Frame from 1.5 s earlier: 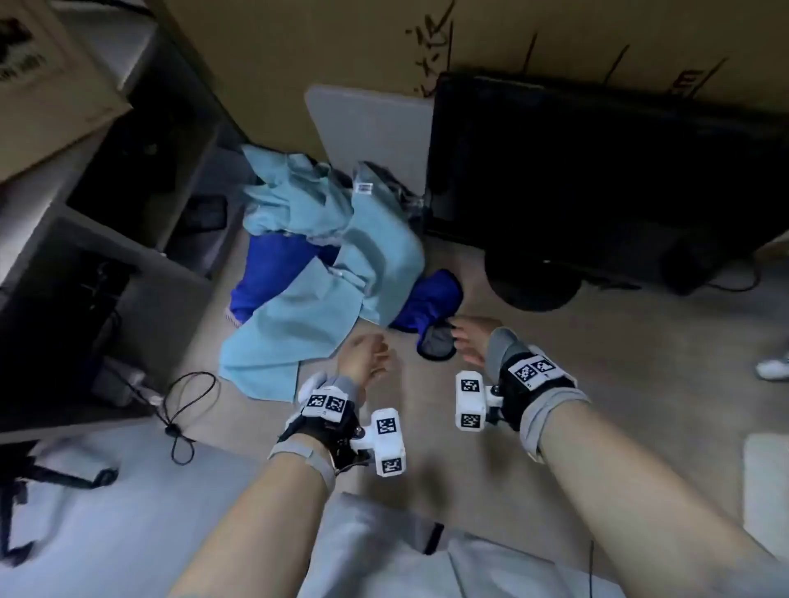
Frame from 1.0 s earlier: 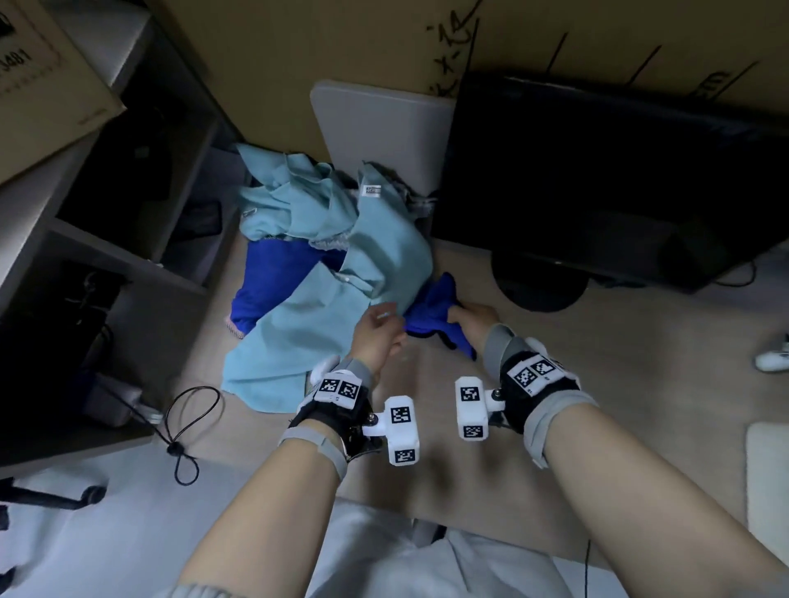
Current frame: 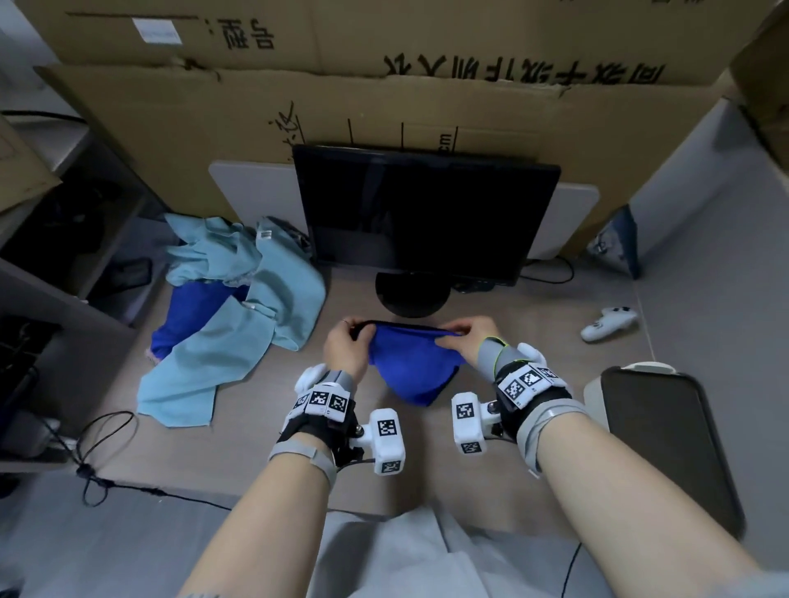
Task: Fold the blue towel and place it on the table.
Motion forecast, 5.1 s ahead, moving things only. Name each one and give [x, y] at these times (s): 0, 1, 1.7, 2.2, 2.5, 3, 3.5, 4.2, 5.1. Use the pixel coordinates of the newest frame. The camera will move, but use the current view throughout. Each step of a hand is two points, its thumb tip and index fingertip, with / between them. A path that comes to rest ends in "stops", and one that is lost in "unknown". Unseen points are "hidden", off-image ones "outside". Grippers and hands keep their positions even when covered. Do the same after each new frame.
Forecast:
dark blue towel with black trim: [413, 358] [404, 283] [419, 403] [418, 398] [419, 400] [417, 398] [416, 396] [421, 403] [391, 401]
left hand: [369, 325]/[367, 326] [323, 236]/[327, 237] [349, 403]/[353, 400] [357, 364]/[360, 364] [359, 360]/[363, 361] [355, 361]/[358, 361] [366, 397]/[369, 391] [357, 396]/[361, 393] [344, 385]/[348, 387]
right hand: [437, 342]/[436, 330] [485, 248]/[486, 255] [482, 391]/[483, 395] [486, 383]/[482, 385] [488, 382]/[485, 385] [485, 370]/[484, 375] [458, 390]/[477, 404] [463, 381]/[469, 384] [364, 388]/[365, 383]

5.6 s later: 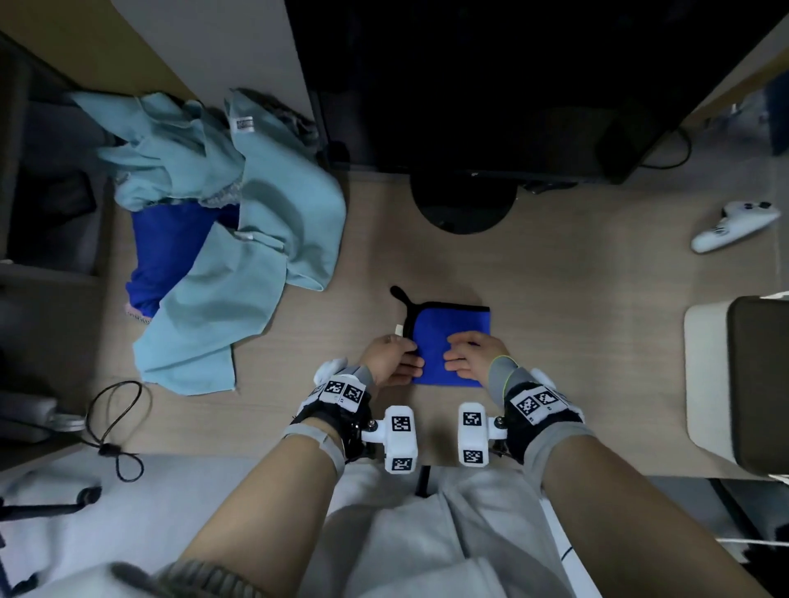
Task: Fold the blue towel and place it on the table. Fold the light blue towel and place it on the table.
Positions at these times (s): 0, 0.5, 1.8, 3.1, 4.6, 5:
dark blue towel with black trim: [449, 342] [508, 281] [535, 264] stops
light blue towel: [210, 308] [210, 308] [212, 301] [465, 331] [438, 327] [448, 319]
left hand: [415, 341]/[417, 346] [491, 286]/[487, 274] [211, 350]/[208, 343] [358, 353]/[366, 355] [331, 363]/[335, 360] [348, 343]/[342, 338]
right hand: [456, 344]/[448, 340] [538, 285]/[538, 267] [252, 305]/[237, 287] [598, 265]/[598, 276] [555, 374]/[547, 369] [558, 324]/[549, 318]

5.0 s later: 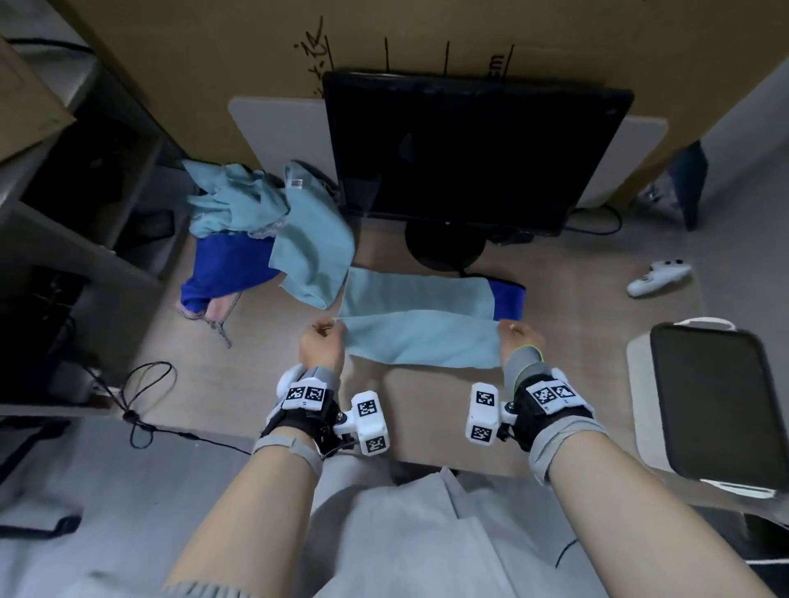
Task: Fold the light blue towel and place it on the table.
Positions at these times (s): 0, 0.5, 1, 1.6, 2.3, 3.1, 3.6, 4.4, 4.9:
light blue towel: [420, 321] [420, 305] [416, 305] [420, 310] [419, 305] [440, 334] [409, 339] [386, 335] [382, 338]
left hand: [339, 324]/[336, 324] [345, 272]/[347, 280] [348, 268]/[346, 271] [349, 267]/[348, 274] [350, 263]/[350, 269] [371, 340]/[365, 343] [359, 337]/[358, 338] [341, 321]/[352, 330] [345, 324]/[349, 328]
right hand: [504, 326]/[499, 325] [492, 277]/[493, 284] [491, 285]/[499, 280] [473, 291]/[488, 298] [484, 280]/[487, 295] [511, 310]/[512, 322] [446, 308]/[451, 308] [361, 338]/[366, 335] [406, 335]/[407, 331]

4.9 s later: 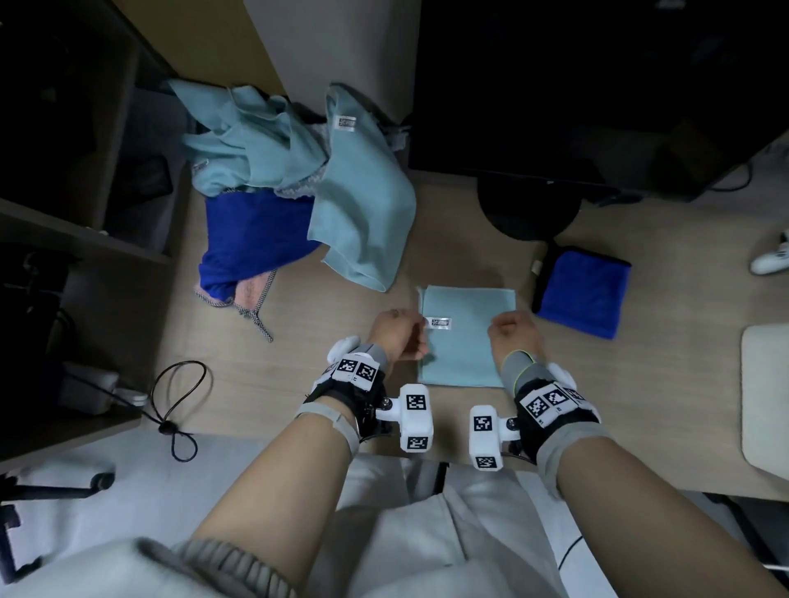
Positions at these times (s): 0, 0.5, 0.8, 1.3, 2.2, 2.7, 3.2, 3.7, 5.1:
light blue towel: [466, 335] [467, 341] [473, 344] [484, 378] [479, 368] [474, 370] [479, 305] [475, 274] [482, 275]
light blue towel: [364, 194] [364, 194] [364, 194] [364, 194] [364, 194] [364, 194] [364, 194] [361, 193] [425, 367]
left hand: [420, 319]/[427, 325] [429, 349]/[433, 352] [448, 362]/[432, 383] [449, 390]/[463, 383] [454, 372]/[446, 380] [442, 371]/[421, 364] [435, 305]/[428, 286] [384, 269]/[363, 265] [429, 368]/[425, 336]
right hand: [492, 329]/[492, 324] [483, 353]/[494, 362] [489, 359]/[494, 352] [540, 408]/[521, 396] [523, 361]/[522, 373] [511, 369]/[518, 367] [517, 305]/[521, 300] [511, 280]/[529, 274] [466, 364]/[467, 361]

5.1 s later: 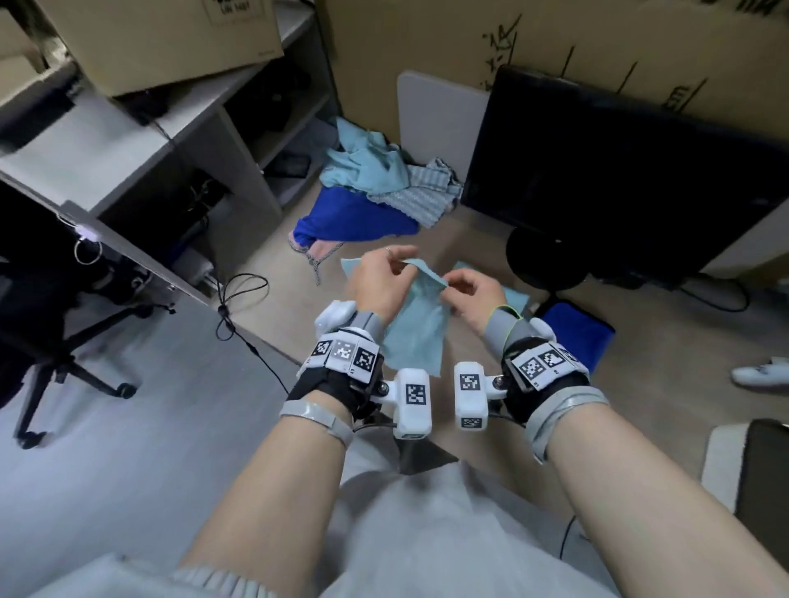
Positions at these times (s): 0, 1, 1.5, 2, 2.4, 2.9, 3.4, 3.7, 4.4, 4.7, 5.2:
light blue towel: [415, 314] [491, 243] [514, 225] [459, 344] [463, 344] [460, 338] [460, 337] [456, 341] [466, 335] stops
left hand: [413, 268]/[419, 252] [405, 131]/[403, 141] [401, 154]/[407, 165] [380, 293]/[382, 305] [387, 296]/[393, 304] [401, 295]/[407, 288] [411, 300]/[409, 305] [400, 303]/[404, 306] [403, 293]/[411, 290] [394, 297]/[404, 287] [405, 274]/[404, 280]
right hand: [440, 294]/[440, 286] [648, 200]/[640, 201] [640, 245]/[626, 258] [547, 360]/[540, 366] [547, 339]/[541, 345] [536, 327]/[538, 339] [527, 322]/[523, 344] [541, 333]/[550, 336] stops

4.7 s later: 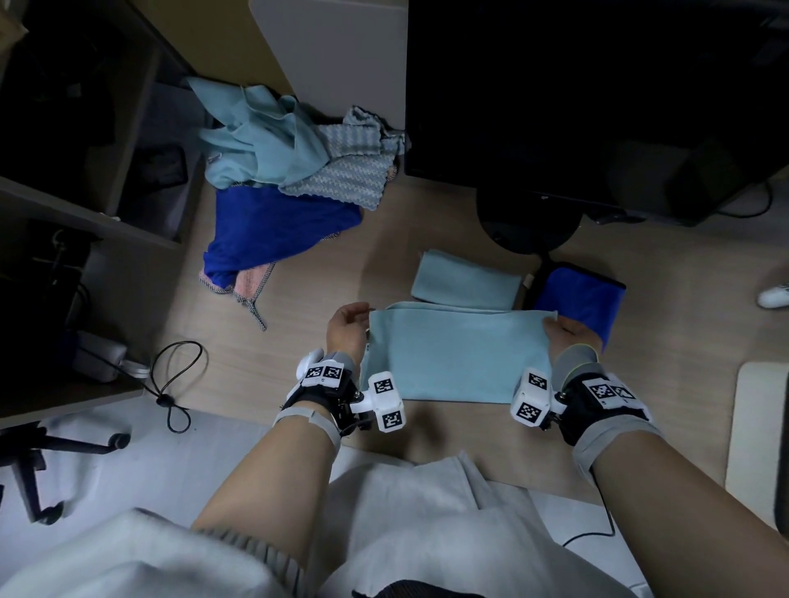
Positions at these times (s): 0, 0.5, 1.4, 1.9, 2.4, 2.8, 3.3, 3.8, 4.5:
light blue towel: [459, 353] [458, 347] [457, 345] [458, 343] [458, 348] [462, 376] [462, 396] [406, 390] [403, 383]
left hand: [362, 327]/[369, 310] [365, 293]/[366, 297] [373, 302]/[369, 306] [373, 295]/[361, 296] [376, 327]/[371, 336] [374, 353]/[369, 361] [370, 379]/[371, 380] [361, 372]/[370, 380] [360, 375]/[371, 375]
right hand: [544, 318]/[547, 318] [545, 315]/[547, 316] [556, 322]/[555, 323] [548, 317]/[553, 319] [548, 333]/[545, 351] [554, 354]/[550, 369] [548, 373]/[545, 382] [437, 371]/[441, 380] [375, 377]/[381, 357]

